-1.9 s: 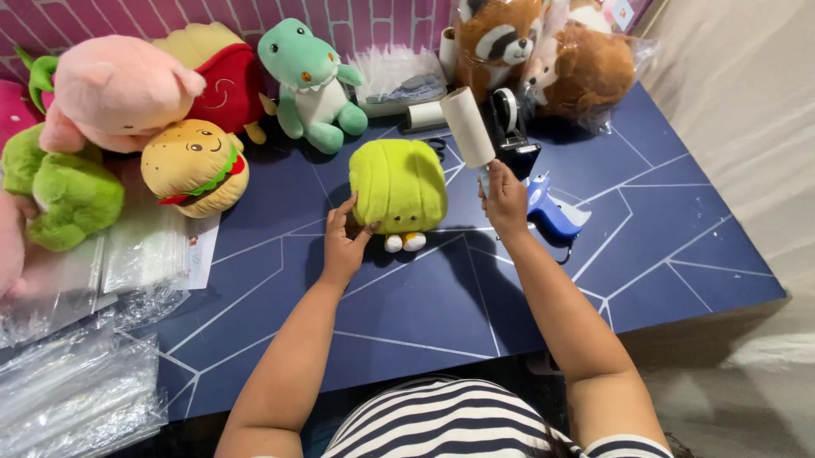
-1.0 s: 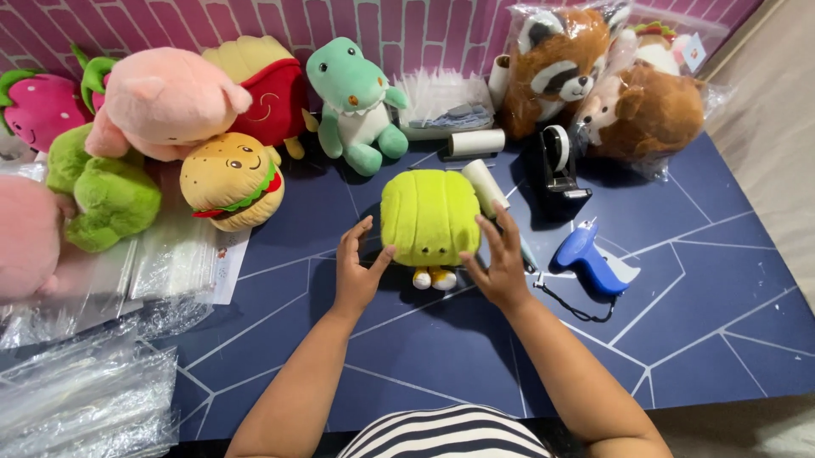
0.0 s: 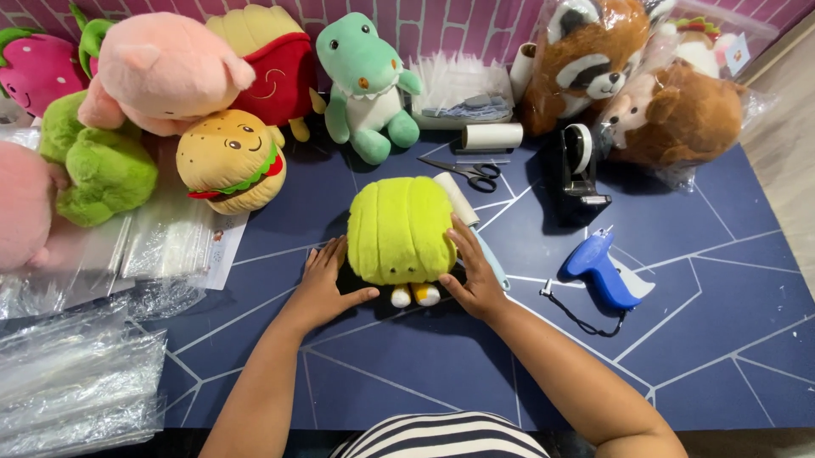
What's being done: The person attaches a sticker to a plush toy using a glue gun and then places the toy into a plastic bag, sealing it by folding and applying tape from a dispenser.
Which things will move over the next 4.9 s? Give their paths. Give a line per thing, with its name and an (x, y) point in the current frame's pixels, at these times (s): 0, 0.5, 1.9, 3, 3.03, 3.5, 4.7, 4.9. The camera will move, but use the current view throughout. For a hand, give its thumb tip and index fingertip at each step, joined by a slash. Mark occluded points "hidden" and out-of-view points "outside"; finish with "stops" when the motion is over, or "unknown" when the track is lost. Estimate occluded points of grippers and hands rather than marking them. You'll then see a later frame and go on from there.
blue tagging gun: (602, 268) (602, 268) (602, 268) (591, 264) (592, 263) (592, 263) (479, 354) (485, 348)
left hand: (385, 290)/(349, 239) (363, 294)/(347, 241) (418, 304)/(414, 292) (415, 285)/(430, 283) (413, 287)/(428, 287) (401, 299)/(423, 292) (459, 299)/(465, 282) (456, 301)/(462, 290)
right hand: (440, 278)/(447, 230) (486, 207)/(479, 200) (454, 299)/(445, 297) (592, 303)/(612, 262) (593, 302)/(613, 260) (590, 287)/(619, 255) (472, 365)/(488, 318) (476, 359)/(496, 314)

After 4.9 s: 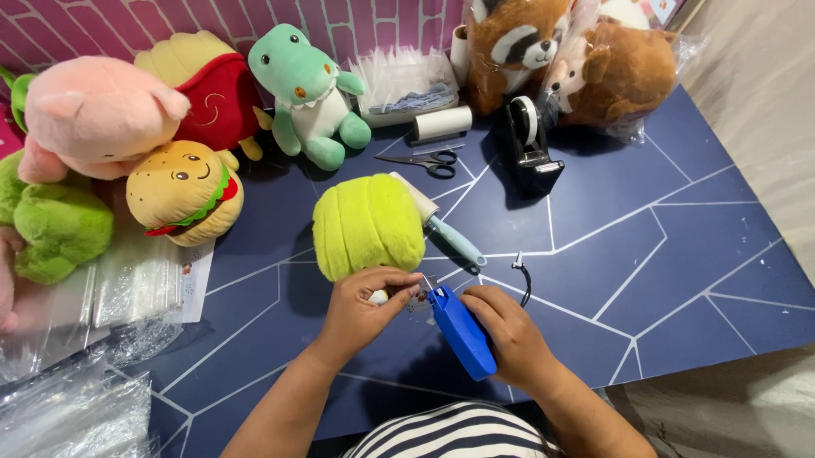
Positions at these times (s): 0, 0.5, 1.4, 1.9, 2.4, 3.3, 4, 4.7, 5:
blue tagging gun: (461, 331) (457, 338) (428, 293) (414, 283) (411, 281) (408, 274) (413, 272) (420, 270) (420, 271)
small paper tag with bear picture: (415, 289) (412, 290) (406, 263) (403, 249) (404, 247) hidden hidden hidden hidden
left hand: (418, 291)/(421, 279) (413, 293)/(416, 278) (394, 242)/(393, 225) (393, 239)/(391, 235) (396, 240)/(393, 239) (394, 236)/(393, 235) (399, 234)/(400, 231) stops
right hand: (451, 343)/(461, 295) (449, 349)/(455, 302) (445, 299)/(434, 267) (429, 284)/(425, 260) (428, 276)/(424, 257) (421, 268)/(420, 251) (420, 276)/(425, 250) (425, 266)/(433, 249) (428, 265)/(433, 252)

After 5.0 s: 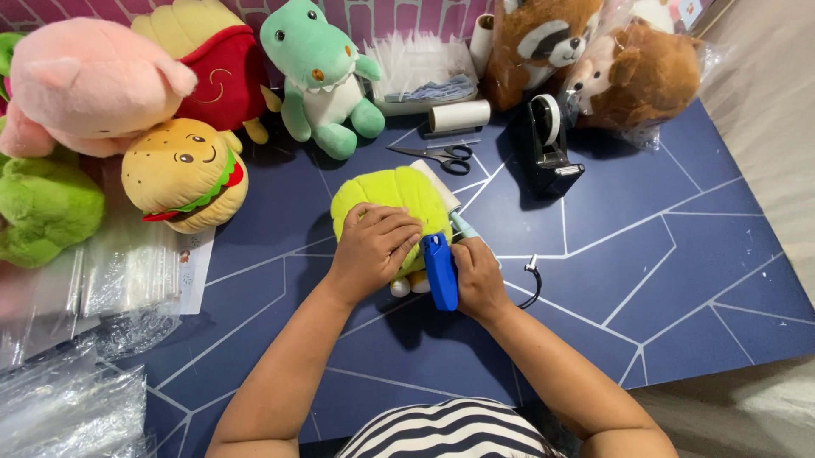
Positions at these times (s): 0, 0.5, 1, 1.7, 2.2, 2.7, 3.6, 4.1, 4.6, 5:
blue tagging gun: (441, 271) (443, 271) (460, 290) (557, 257) (577, 243) (594, 261) stops
clear plastic bag: hidden hidden hidden hidden hidden hidden hidden hidden (35, 450) (13, 430)
left hand: (422, 235)/(423, 233) (422, 235)/(421, 233) (417, 227)/(413, 221) (419, 234)/(409, 219) (435, 256)/(413, 217) (420, 241)/(415, 216) (421, 242)/(417, 219) (355, 206)/(342, 185) (224, 301)/(196, 282) (121, 405)/(76, 406)
right hand: (444, 264)/(450, 251) (444, 268)/(452, 255) (450, 292)/(459, 263) (559, 274)/(561, 244) (580, 267)/(598, 235) (436, 228)/(430, 220) (488, 173)/(491, 171) (581, 209)/(582, 177) (423, 264)/(428, 226) (423, 263)/(432, 225)

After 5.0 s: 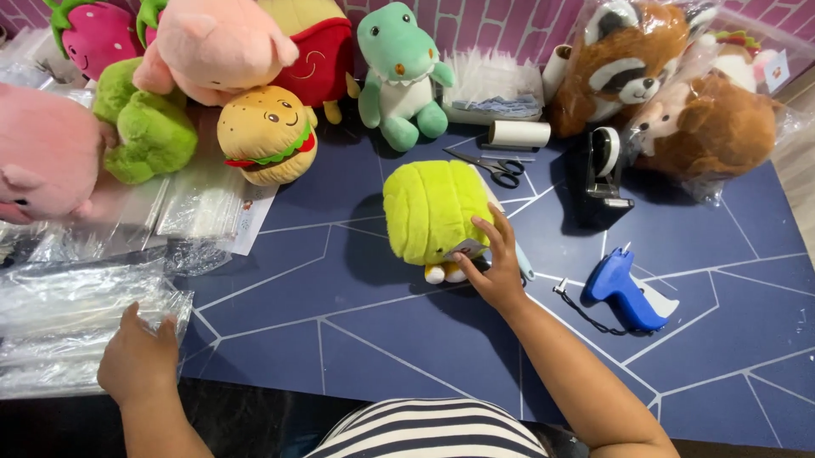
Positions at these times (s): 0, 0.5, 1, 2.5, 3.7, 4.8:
lime green square plush toy: (439, 211) (439, 211) (442, 212) (477, 234) (497, 342) (410, 325)
clear plastic bag: (89, 305) (75, 296) (187, 262) (312, 259) (341, 267) (352, 240)
left hand: (167, 317)/(132, 308) (122, 298)/(120, 301) (124, 325)/(125, 334) (172, 268)/(171, 243) (380, 279)/(382, 285) (383, 255)/(367, 256)
right hand: (457, 256)/(473, 222) (450, 264)/(478, 221) (445, 251)/(486, 222) (486, 284)/(482, 235) (500, 362)/(509, 258) (421, 335)/(408, 252)

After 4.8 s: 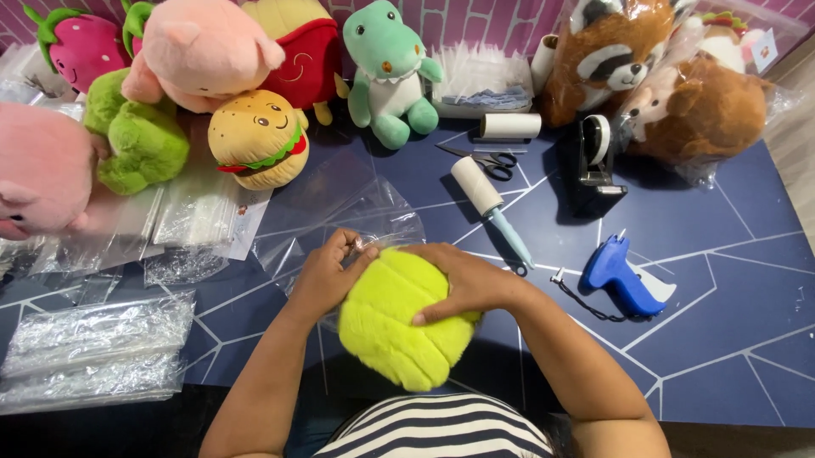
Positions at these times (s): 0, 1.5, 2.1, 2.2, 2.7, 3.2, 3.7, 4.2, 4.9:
lime green square plush toy: (405, 318) (410, 284) (397, 260) (391, 253) (394, 248) (397, 240) (392, 233) (393, 224) (407, 230)
small paper tag with bear picture: hidden (441, 313) (436, 295) (434, 286) (434, 267) (431, 280) (423, 272) (423, 258) (434, 261)
clear plastic bag: (341, 235) (366, 221) (370, 229) (371, 229) (378, 234) (390, 241) (393, 244) (398, 244) (415, 266)
left hand: (376, 250)/(360, 252) (358, 288)/(379, 257) (380, 298)/(365, 277) (377, 291)/(365, 277) (391, 305)/(337, 253) (385, 299)/(361, 285) (373, 290)/(377, 299) (376, 279)/(372, 287) (363, 373)/(377, 374)
right hand: (416, 327)/(400, 246) (464, 296)/(458, 209) (444, 287)/(442, 241) (441, 283)/(443, 242) (433, 279)/(465, 210) (434, 280)/(451, 238) (441, 267)/(449, 257) (448, 252)/(450, 237) (496, 323)/(483, 312)

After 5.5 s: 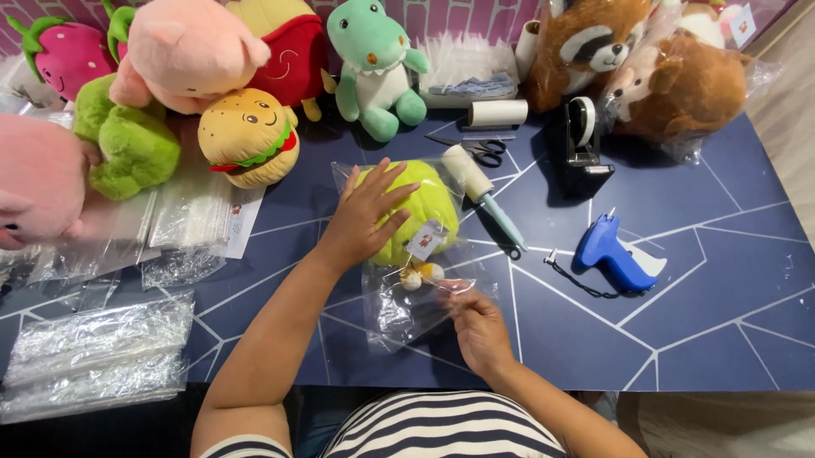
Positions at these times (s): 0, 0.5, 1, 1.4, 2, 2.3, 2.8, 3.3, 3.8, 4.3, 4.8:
small paper tag with bear picture: (427, 239) (441, 236) (455, 234) (464, 229) (460, 224) (460, 224) (460, 224) (460, 224) (460, 224) hidden hidden
clear plastic bag: (413, 254) (415, 248) (422, 249) (421, 247) (424, 239) (425, 242) (432, 238) (418, 242) (422, 253) (420, 255) (408, 251)
left hand: (408, 213)/(420, 186) (418, 227)/(431, 199) (421, 229)/(433, 199) (436, 230)/(436, 200) (462, 245)/(469, 210) (464, 255)/(470, 215) (455, 266)/(468, 221) (391, 329)/(382, 308) (358, 351)/(361, 341) (368, 346)/(370, 329) (351, 349)/(345, 335)
right hand: (451, 305)/(454, 306) (443, 249)/(449, 250) (462, 242)/(465, 245) (467, 238)/(477, 239) (465, 278)/(479, 254) (526, 273)/(509, 270) (547, 302)/(541, 282) (505, 294)/(504, 288) (493, 345)/(502, 308) (422, 258)/(404, 226) (404, 233)/(380, 208)

